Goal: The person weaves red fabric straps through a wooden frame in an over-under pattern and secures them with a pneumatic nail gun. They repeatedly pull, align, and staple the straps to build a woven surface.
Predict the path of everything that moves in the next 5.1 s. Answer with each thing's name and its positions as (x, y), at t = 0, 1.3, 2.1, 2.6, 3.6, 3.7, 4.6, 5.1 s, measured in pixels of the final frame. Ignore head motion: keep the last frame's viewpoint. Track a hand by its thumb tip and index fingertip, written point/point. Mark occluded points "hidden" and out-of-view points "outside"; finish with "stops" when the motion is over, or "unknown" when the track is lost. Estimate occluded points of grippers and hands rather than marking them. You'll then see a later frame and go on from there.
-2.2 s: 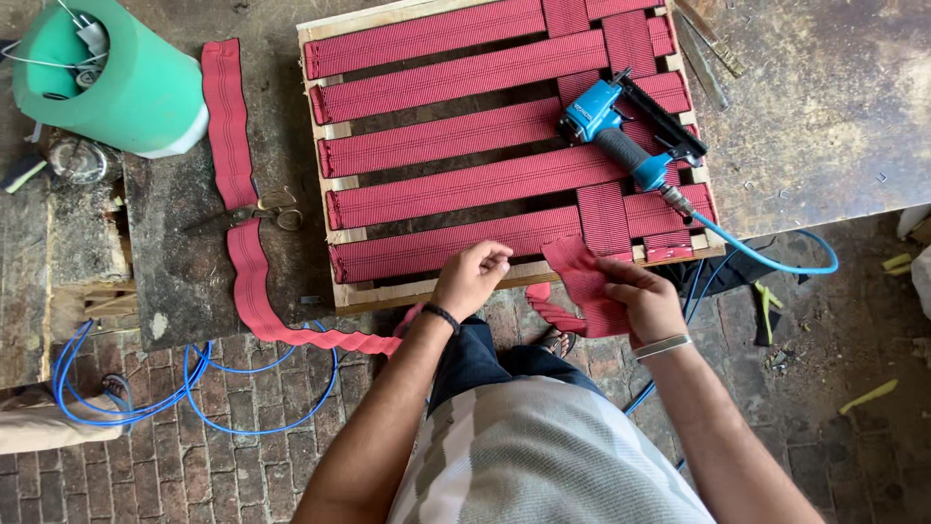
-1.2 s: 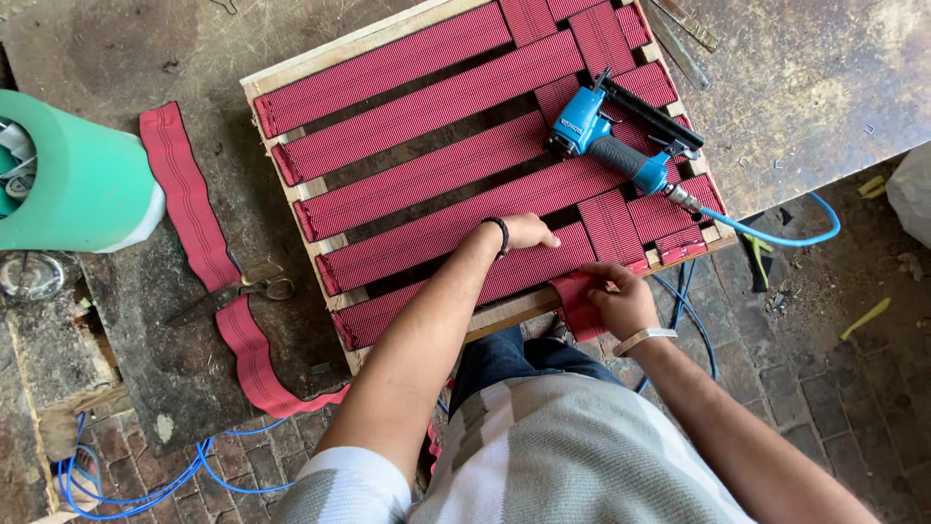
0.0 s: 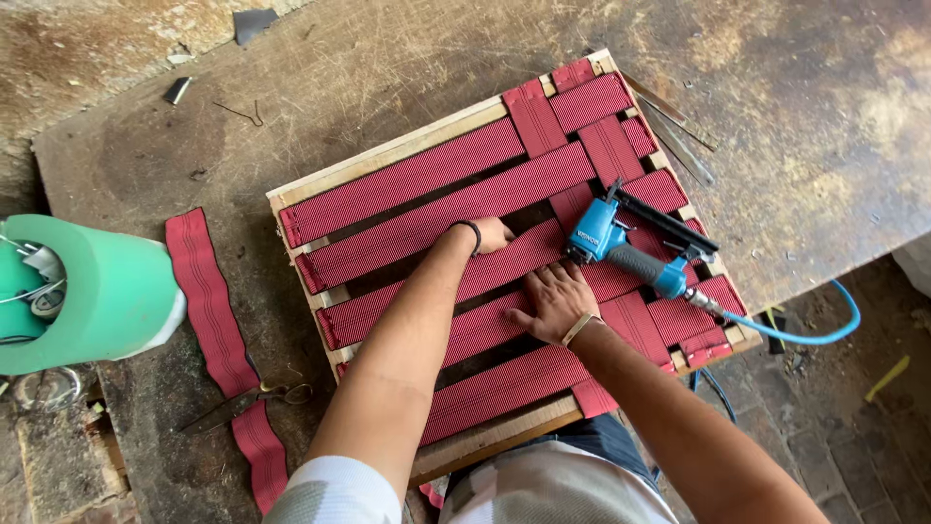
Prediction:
blue pneumatic nail gun: (637, 245) (637, 245) (637, 245) (637, 245) (634, 237) (630, 232) (510, 110) (495, 121)
red webbing strap: (550, 313) (541, 309) (526, 273) (528, 264) (540, 278) stops
left hand: (504, 238)/(517, 235) (473, 157)/(454, 161) (459, 101)/(454, 118) (469, 132)/(455, 112) (463, 117)/(464, 113) (464, 114)/(462, 111) (468, 114)/(462, 114) (470, 132)/(423, 115)
right hand: (512, 311)/(533, 273) (459, 224)/(479, 179) (495, 121)/(496, 107) (482, 114)/(475, 97) (625, 280)/(638, 214) (620, 270)/(631, 211) (498, 122)/(504, 129) (481, 134)/(491, 140)

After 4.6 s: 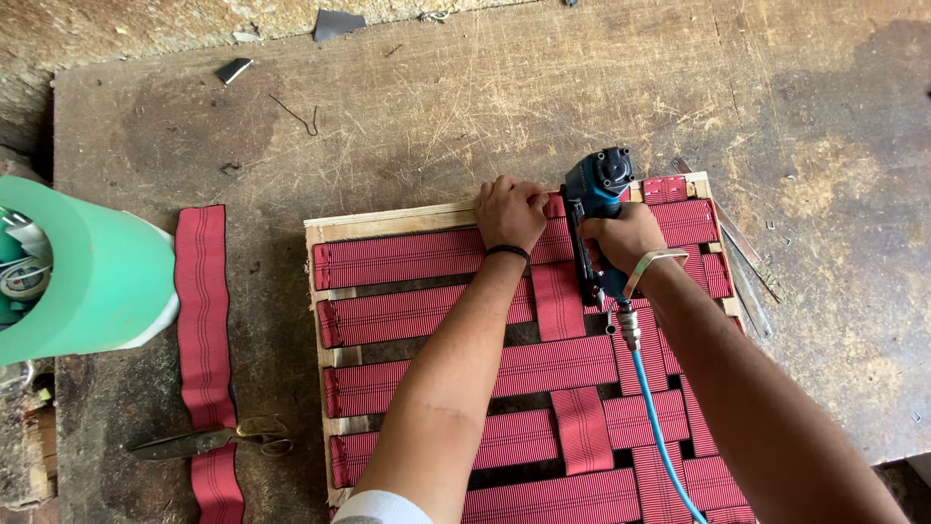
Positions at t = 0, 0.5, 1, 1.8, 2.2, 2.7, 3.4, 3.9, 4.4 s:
blue pneumatic nail gun: (596, 218) (571, 225) (558, 223) (631, 230) (649, 245) (663, 266) stops
red webbing strap: (208, 393) (208, 393) (208, 393) (208, 393) (208, 393) (217, 459) (239, 497) outside outside
brass-handled scissors: (212, 441) (212, 441) (212, 441) (212, 441) (212, 441) (212, 441) (244, 459) (175, 489) (175, 489)
left hand: (544, 198)/(538, 195) (542, 219)/(499, 183) (531, 223)/(498, 183) (508, 233)/(504, 193) (451, 320)/(464, 292) (255, 464)/(186, 473) outside/(231, 497) outside outside
right hand: (583, 230)/(586, 238) (562, 237)/(569, 246) (548, 235)/(556, 244) (612, 237)/(623, 251) (614, 294)/(641, 238) (413, 448)/(408, 430) (303, 482)/(298, 462) (295, 511)/outside (468, 522)/(448, 500)

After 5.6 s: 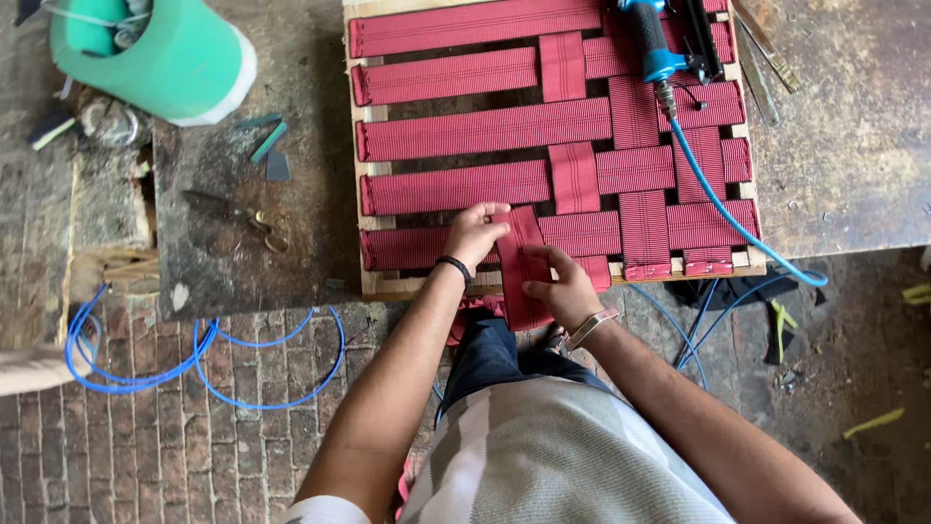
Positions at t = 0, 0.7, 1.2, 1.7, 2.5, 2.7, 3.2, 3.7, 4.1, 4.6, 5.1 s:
blue pneumatic nail gun: (662, 32) (662, 32) (662, 32) (662, 32) (662, 32) (662, 32) (662, 32) (662, 32) (662, 32) (671, 2) outside
red webbing strap: (521, 265) (516, 266) (518, 245) (497, 174) (496, 151) (491, 133) (497, 113) (500, 114) (502, 119) (505, 125) (505, 116)
left hand: (507, 225)/(507, 208) (513, 183)/(513, 189) (517, 177)/(515, 171) (510, 52)/(503, 53) (490, 73)/(487, 79) (475, 9)/(481, 17) outside outside outside outside outside
right hand: (524, 283)/(524, 251) (524, 237)/(526, 224) (533, 225)/(533, 215) (473, 129)/(502, 96) (469, 125)/(496, 81) (496, 127)/(511, 89) outside outside outside (634, 18)/outside outside

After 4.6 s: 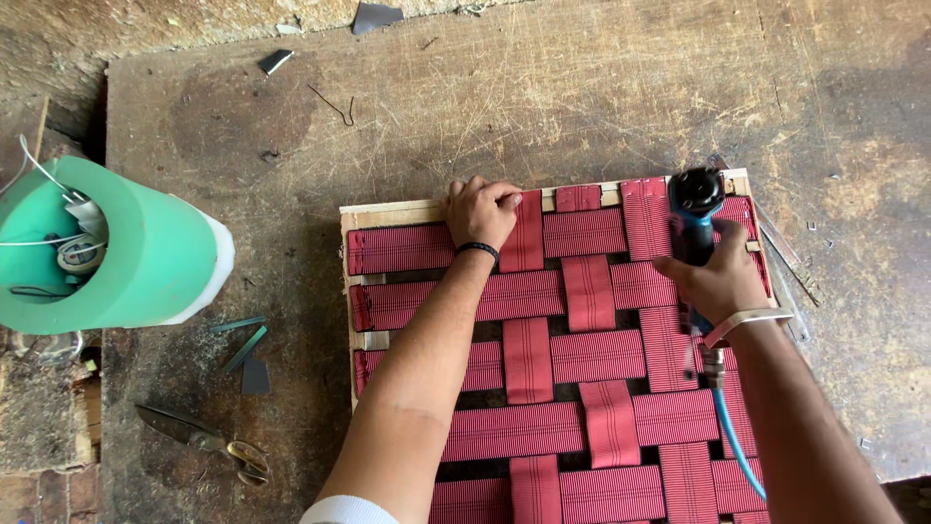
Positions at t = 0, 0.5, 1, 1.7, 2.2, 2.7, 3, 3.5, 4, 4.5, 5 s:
blue pneumatic nail gun: (695, 240) (569, 207) (558, 208) (548, 219) (585, 215) (687, 255) (677, 255) stops
red webbing strap: (605, 399) (605, 399) (605, 399) (605, 399) (605, 399) (605, 399) (605, 399) (618, 403) (623, 441) (618, 440) (629, 449)
left hand: (517, 197)/(515, 194) (517, 193)/(517, 190) (519, 204)/(490, 156) (528, 228)/(473, 165) (522, 234)/(472, 162) (513, 234)/(482, 163) (518, 261)/(505, 229) outside (605, 505)/(640, 496) (629, 492)/(625, 504) (626, 490)/(622, 515)
right hand: (662, 265)/(719, 235) (559, 232)/(565, 234) (549, 236)/(554, 238) (534, 241)/(544, 247) (569, 238)/(579, 244) (664, 299)/(676, 259) (695, 482)/(708, 494) (624, 498)/(623, 497) outside outside (641, 507)/(655, 444)

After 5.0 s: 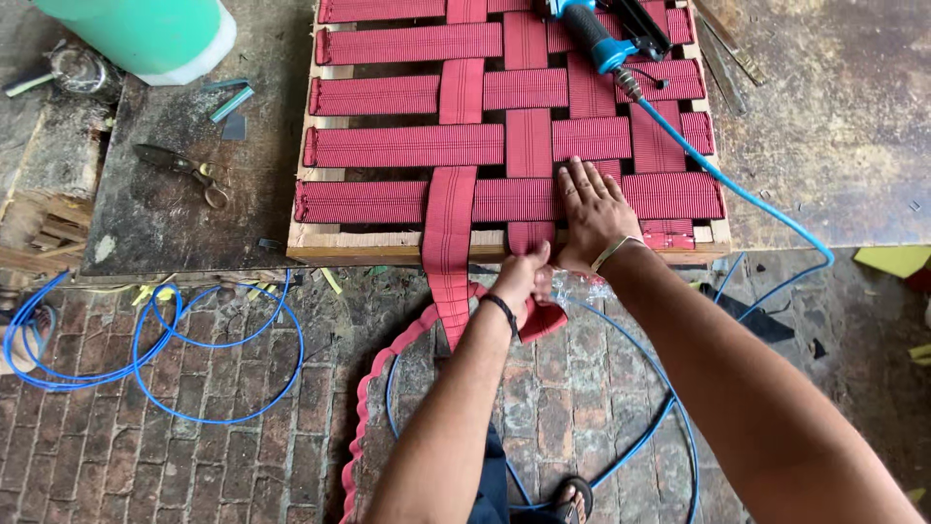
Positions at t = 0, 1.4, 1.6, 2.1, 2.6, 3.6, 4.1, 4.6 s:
blue pneumatic nail gun: (599, 29) (599, 29) (607, 11) (636, 259) (602, 297) (563, 266) (600, 229) (603, 141)
red webbing strap: (528, 138) (538, 153) (544, 155) (543, 142) (546, 141) (547, 137) (538, 129) (507, 115)
left hand: (547, 243)/(541, 265) (549, 290)/(543, 292) (556, 287)/(549, 282) (551, 279)/(545, 286) (555, 278)/(550, 284) (557, 273)/(553, 278) (556, 265)/(562, 283) (466, 206)/(449, 197)
right hand: (553, 241)/(562, 159) (587, 90)/(615, 20) (587, 70)/(621, 0) (616, 286)/(626, 291) (582, 320)/(586, 314) (551, 295)/(565, 299) (588, 254)/(605, 250) (503, 221)/(514, 200)

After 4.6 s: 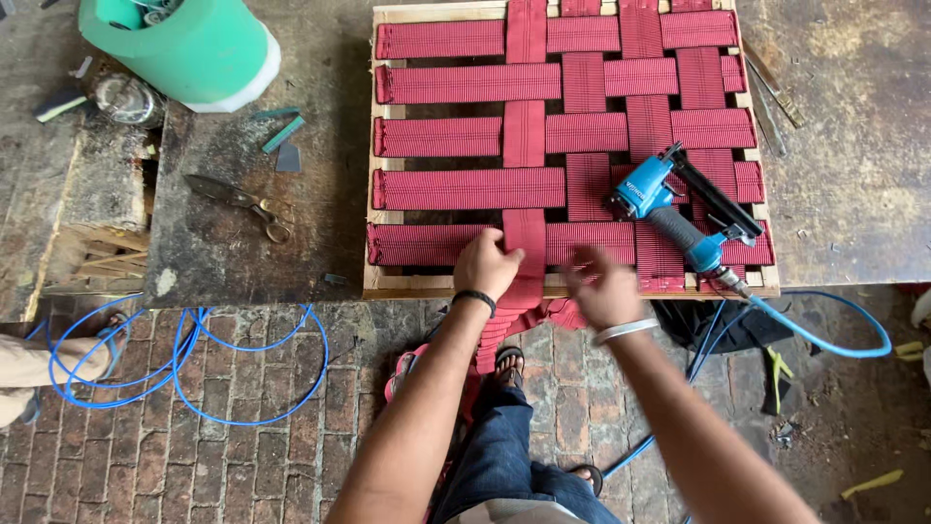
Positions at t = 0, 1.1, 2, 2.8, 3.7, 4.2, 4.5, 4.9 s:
blue pneumatic nail gun: (681, 211) (681, 211) (681, 211) (669, 204) (575, 341) (550, 330) (545, 325) (577, 315)
red webbing strap: (524, 138) (526, 147) (518, 133) (517, 136) (527, 152) (540, 147) (539, 150) (529, 152)
left hand: (520, 249)/(501, 238) (536, 205)/(539, 209) (535, 297)/(546, 323) (534, 303)/(533, 315) (549, 319)/(548, 331) (557, 321)/(555, 318) (558, 323)/(551, 309) (557, 317)/(554, 334)
right hand: (565, 270)/(574, 250) (563, 295)/(571, 225) (561, 290)/(564, 203) (609, 236)/(638, 196) (575, 361)/(585, 372) (551, 355)/(575, 374) (547, 347)/(576, 357) (574, 334)/(593, 351)

